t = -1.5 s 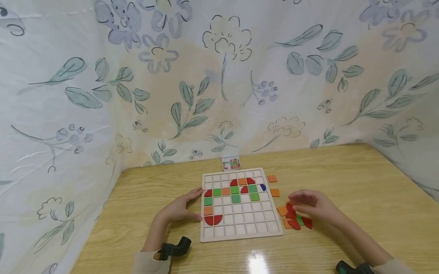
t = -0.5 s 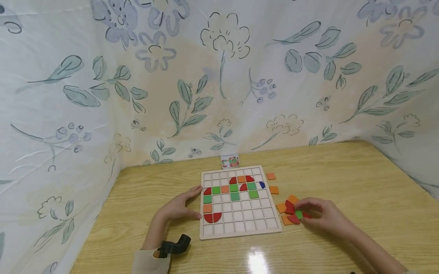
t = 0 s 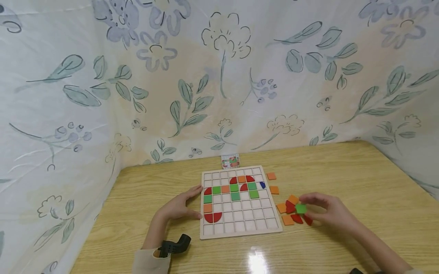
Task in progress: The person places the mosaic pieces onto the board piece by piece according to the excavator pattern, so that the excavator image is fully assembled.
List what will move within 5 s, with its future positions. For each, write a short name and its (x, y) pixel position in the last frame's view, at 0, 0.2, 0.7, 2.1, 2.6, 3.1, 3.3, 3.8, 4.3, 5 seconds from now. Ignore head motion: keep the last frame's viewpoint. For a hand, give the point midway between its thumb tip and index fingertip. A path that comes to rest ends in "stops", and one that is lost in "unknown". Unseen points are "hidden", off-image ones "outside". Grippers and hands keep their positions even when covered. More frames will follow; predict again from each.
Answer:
green square tile: (301, 209) (301, 207) (285, 200) (244, 195) stops
right hand: (304, 208) (304, 205) (288, 197) (244, 196) (244, 196) (254, 189) (264, 180) (272, 174) stops

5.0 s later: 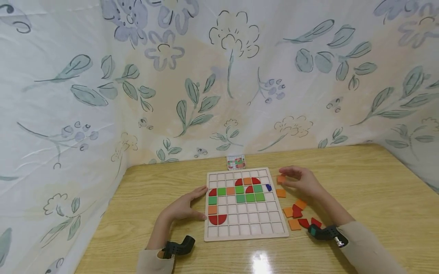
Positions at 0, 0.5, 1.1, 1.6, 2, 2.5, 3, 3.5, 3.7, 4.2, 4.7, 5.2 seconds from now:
orange square tile: (281, 180) (277, 185) (271, 196) stops
red quarter-circle tile: (297, 215) (297, 215) (297, 215) (297, 215) (297, 215) (297, 215) (297, 215) (297, 213) (296, 213) (293, 208) (265, 204) (245, 205)
right hand: (283, 177) (278, 184) (272, 196) (270, 196) (269, 196) (284, 191) (296, 208) (296, 212) (296, 212) (293, 208) (265, 204) (246, 206)

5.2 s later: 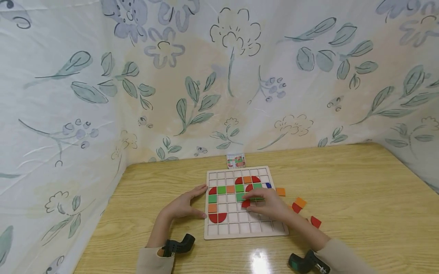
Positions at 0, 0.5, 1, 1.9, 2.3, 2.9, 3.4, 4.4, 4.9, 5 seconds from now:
red quarter-circle tile: (305, 222) (305, 222) (305, 222) (305, 222) (305, 222) (305, 222) (305, 223) (294, 216) (265, 209) (259, 210)
right hand: (246, 205) (242, 208) (241, 208) (254, 203) (289, 208) (303, 223) (306, 224) (295, 215) (267, 210) (261, 210)

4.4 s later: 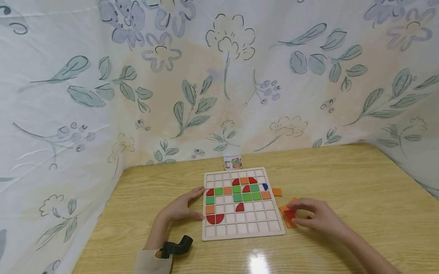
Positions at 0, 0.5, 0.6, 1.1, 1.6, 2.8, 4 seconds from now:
red quarter-circle tile: (290, 215) (262, 209) (256, 209) (242, 216) stops
right hand: (291, 215) (264, 210) (258, 210) (243, 218) (240, 220) (237, 217) (297, 206)

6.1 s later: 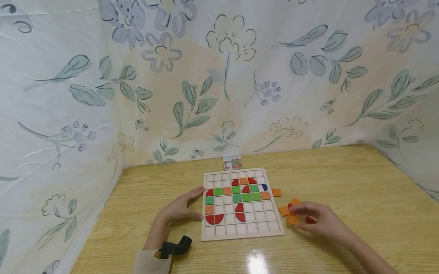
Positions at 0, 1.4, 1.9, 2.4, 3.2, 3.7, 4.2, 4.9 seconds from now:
orange square tile: (293, 219) (255, 206) (249, 206) stops
right hand: (294, 220) (254, 208) (248, 208) (250, 208) (295, 194) (297, 198) (297, 202) (300, 202)

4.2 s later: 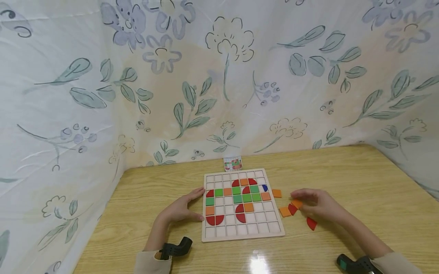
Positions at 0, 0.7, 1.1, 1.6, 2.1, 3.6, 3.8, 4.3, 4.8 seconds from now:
orange square tile: (297, 203) (300, 203) (299, 199) (279, 202) (257, 209) (250, 216) stops
right hand: (297, 203) (300, 202) (300, 199) (280, 202) (257, 211) (251, 216) (254, 212) (271, 198) (279, 193)

